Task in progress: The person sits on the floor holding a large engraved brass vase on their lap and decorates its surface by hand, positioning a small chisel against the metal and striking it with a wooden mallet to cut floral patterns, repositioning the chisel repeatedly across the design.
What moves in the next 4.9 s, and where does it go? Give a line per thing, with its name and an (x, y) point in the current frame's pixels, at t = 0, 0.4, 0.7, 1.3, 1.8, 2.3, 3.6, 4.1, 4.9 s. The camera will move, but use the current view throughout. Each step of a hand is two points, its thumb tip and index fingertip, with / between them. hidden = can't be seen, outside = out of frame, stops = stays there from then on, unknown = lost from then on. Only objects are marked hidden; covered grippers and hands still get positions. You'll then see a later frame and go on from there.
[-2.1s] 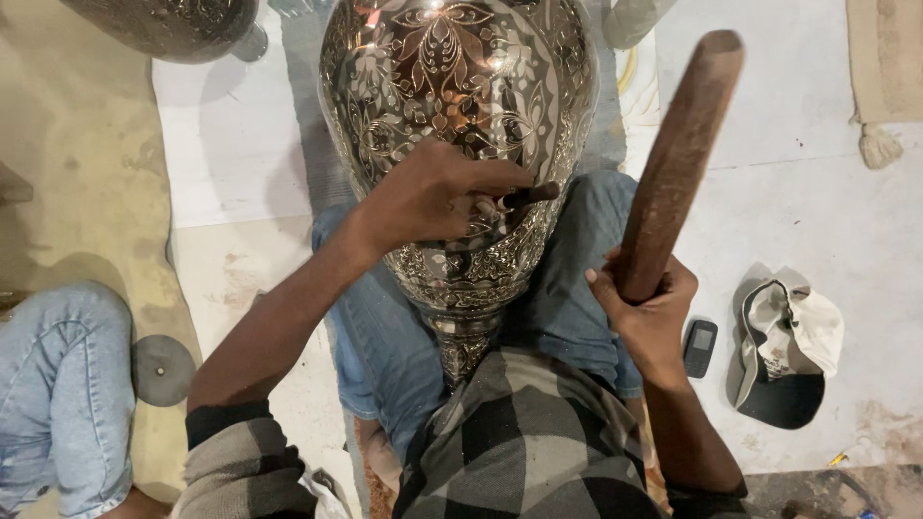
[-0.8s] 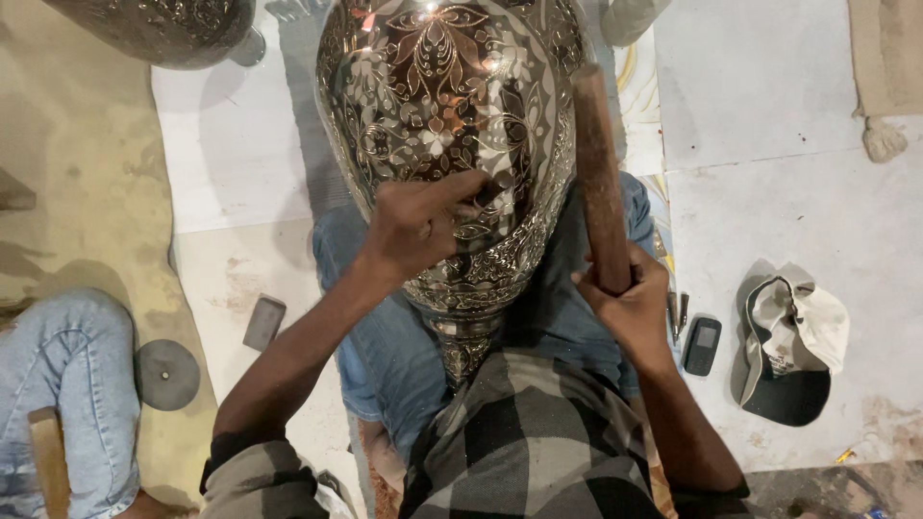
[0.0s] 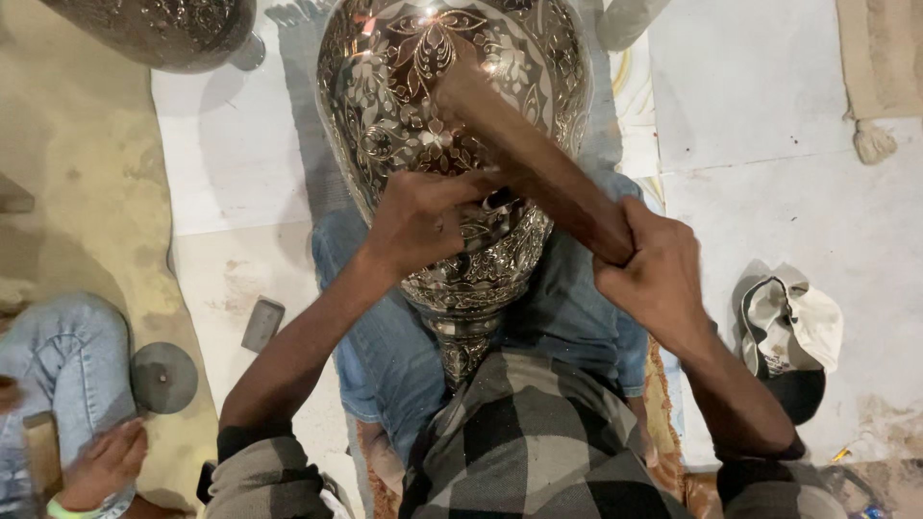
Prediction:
wooden mallet stick: (537, 161) (688, 115) (543, 156) (580, 178) (587, 174) (588, 159) (583, 206) (625, 178) (618, 195)
small dark metal chisel: (499, 196) (503, 187) (506, 196) (467, 147) (515, 194) (527, 179) (531, 200) (518, 195) (514, 202)
left hand: (460, 195)/(502, 178) (457, 185)/(494, 173) (476, 196)/(513, 180) (458, 177)/(482, 141) (461, 190)/(512, 177) (472, 181)/(520, 165) (468, 204)/(524, 179) (461, 202)/(514, 177) (448, 222)/(501, 185)
right hand: (600, 247)/(610, 233) (597, 234)/(616, 230) (601, 244)/(612, 232) (570, 275)/(583, 262) (575, 274)/(594, 262) (631, 254)/(645, 244) (588, 269)/(609, 260) (647, 245)/(659, 229) (624, 247)/(637, 243)

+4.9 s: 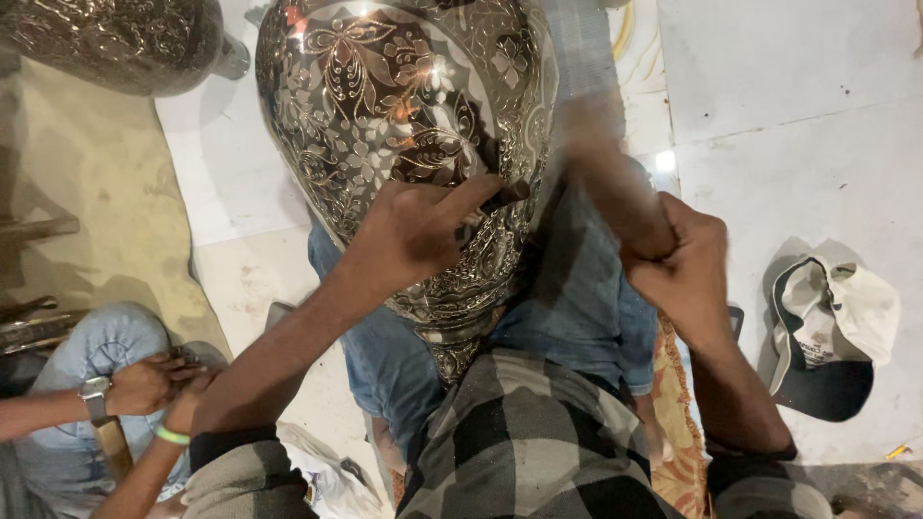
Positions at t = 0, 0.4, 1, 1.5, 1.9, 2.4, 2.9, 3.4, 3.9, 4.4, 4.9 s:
wooden mallet stick: (617, 180) (577, 192) (590, 195) (583, 219) (666, 202) (775, 185) (721, 132) (593, 180) (655, 169) (611, 184) (599, 191)
left hand: (436, 221)/(489, 178) (442, 211)/(497, 179) (453, 221)/(500, 188) (452, 230)/(507, 192) (445, 219)/(500, 182) (443, 206)/(504, 170) (444, 215)/(490, 158) (447, 224)/(496, 160) (446, 217)/(493, 163) (448, 217)/(502, 168) (448, 214)/(501, 172)
right hand: (625, 238)/(639, 233) (633, 254)/(647, 240) (619, 249)/(631, 252) (615, 266)/(631, 265) (629, 259)/(648, 245) (618, 240)/(638, 228) (636, 206)/(661, 202) (641, 204)/(665, 211) (640, 243)/(646, 218) (634, 247)/(647, 231) (648, 251)/(654, 231)

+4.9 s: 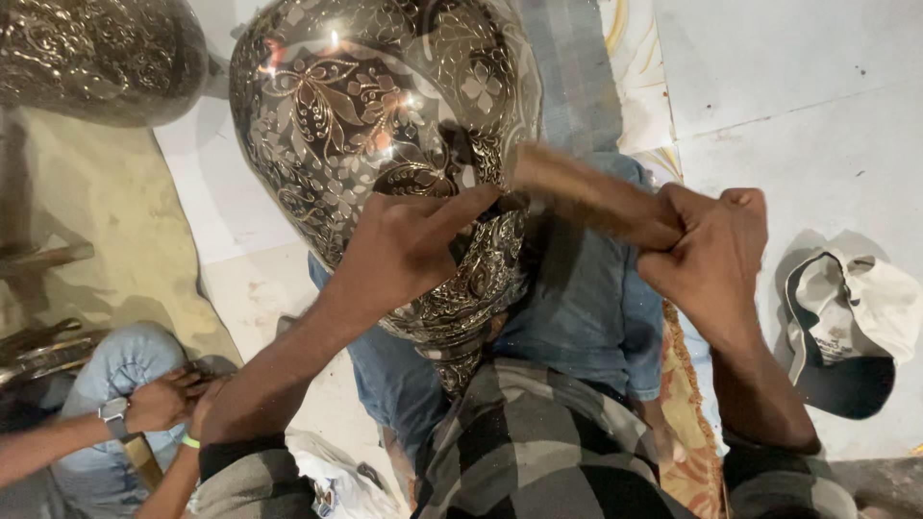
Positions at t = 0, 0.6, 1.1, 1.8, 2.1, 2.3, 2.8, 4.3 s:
wooden mallet stick: (597, 196) (786, 136) (624, 253) (431, 188) (270, 231) (370, 230) (347, 255) (294, 242)
small dark metal chisel: (499, 205) (500, 205) (373, 201) hidden hidden hidden hidden hidden
left hand: (441, 230)/(490, 188) (446, 241)/(489, 191) (413, 217)/(387, 187) (429, 238)/(422, 223) (451, 232)/(436, 232) (423, 236)/(416, 225) (434, 229)/(422, 222) (426, 232)/(419, 219)
right hand: (649, 257)/(656, 235) (632, 238)/(651, 219) (567, 300)/(583, 294) (598, 293)/(585, 214) (532, 273)/(510, 215) (568, 249)/(532, 195) (552, 250)/(538, 222) (503, 241)/(463, 205)

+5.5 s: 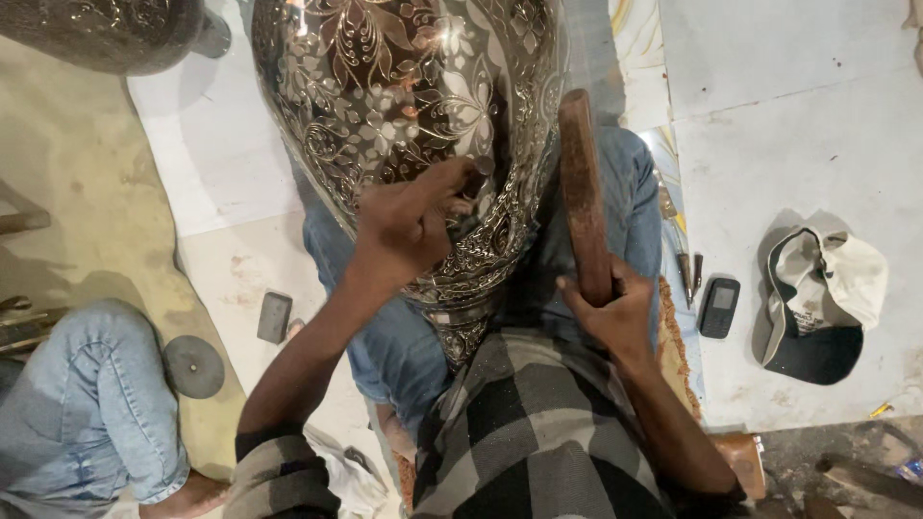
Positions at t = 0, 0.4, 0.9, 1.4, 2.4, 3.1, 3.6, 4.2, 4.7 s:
wooden mallet stick: (584, 196) (551, 143) (628, 111) (481, 120) (496, 150) (496, 134) (575, 167) (629, 189) (629, 206)
small dark metal chisel: (472, 179) (481, 184) (470, 182) (467, 191) (463, 197) (464, 187) (462, 155) (513, 193) (516, 195)
left hand: (432, 190)/(469, 161) (425, 200)/(464, 160) (421, 203)/(459, 159) (425, 204)/(449, 169) (424, 219)/(458, 170) (419, 195)/(459, 160) (442, 182)/(465, 135) (455, 186)/(517, 180) (451, 186)/(520, 181)
right hand: (563, 282)/(582, 268) (595, 236)/(620, 212) (596, 217)/(619, 205) (604, 236)/(612, 197) (603, 238)/(615, 198) (598, 223)/(609, 184) (542, 260)/(558, 241) (571, 268)/(589, 261) (594, 278)/(604, 271)

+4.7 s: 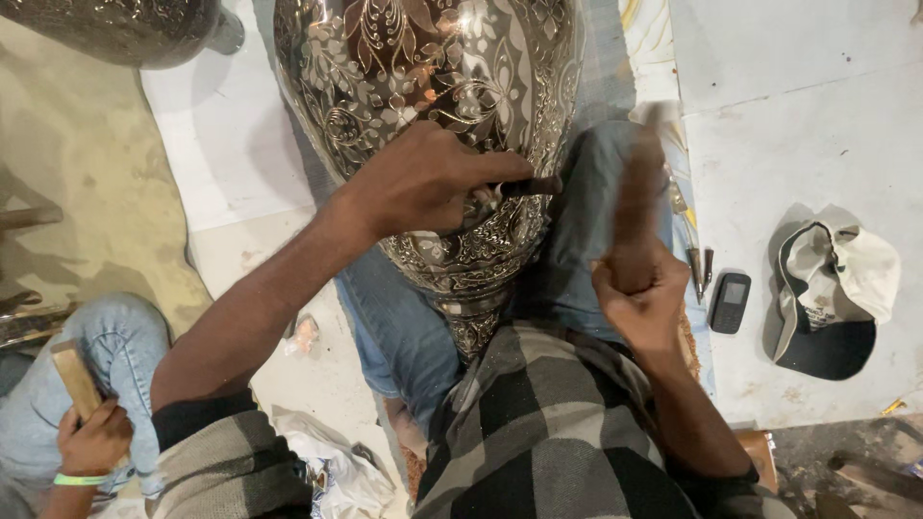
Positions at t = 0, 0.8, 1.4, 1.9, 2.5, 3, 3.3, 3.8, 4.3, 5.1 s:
wooden mallet stick: (640, 199) (596, 201) (630, 208) (640, 191) (616, 192) (581, 169) (691, 167) (588, 163) (684, 195) (650, 204)
small dark metal chisel: (528, 187) (525, 196) (535, 202) (532, 163) (533, 177) (524, 176) (530, 179) (526, 182) (528, 187) (530, 191)
left hand: (463, 179)/(532, 173) (468, 177)/(538, 177) (477, 181)/(540, 187) (475, 159)/(540, 154) (476, 171)/(544, 168) (472, 163)/(530, 164) (466, 166)/(535, 167) stops
right hand: (605, 271)/(615, 265) (597, 268)/(612, 264) (594, 263)/(607, 258) (590, 263)/(605, 260) (564, 264)/(580, 253) (593, 244)/(614, 248) (591, 236)/(597, 240) (578, 247)/(589, 234) (585, 236)/(596, 241) (585, 238)/(592, 241)

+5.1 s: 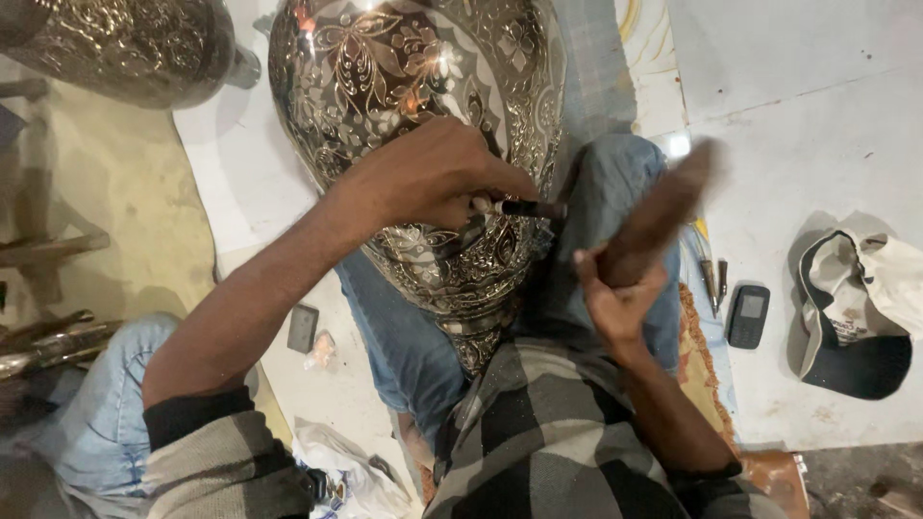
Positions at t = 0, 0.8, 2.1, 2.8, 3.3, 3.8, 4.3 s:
wooden mallet stick: (658, 216) (617, 212) (739, 221) (647, 203) (626, 215) (688, 229) (630, 217)
small dark metal chisel: (529, 209) (536, 199) (539, 177) (547, 175) (546, 180) (551, 176) (561, 118)
left hand: (463, 186)/(536, 191) (478, 188)/(540, 184) (487, 160)/(540, 163) (509, 169)/(550, 167) (503, 173)/(549, 170) (508, 162)/(555, 162) (517, 156)/(563, 116)
right hand: (592, 252)/(599, 255) (579, 267)/(588, 264) (621, 249)/(643, 246) (619, 260)/(626, 257) (611, 258)/(619, 250) (620, 251)/(629, 253) (596, 274)/(607, 271)

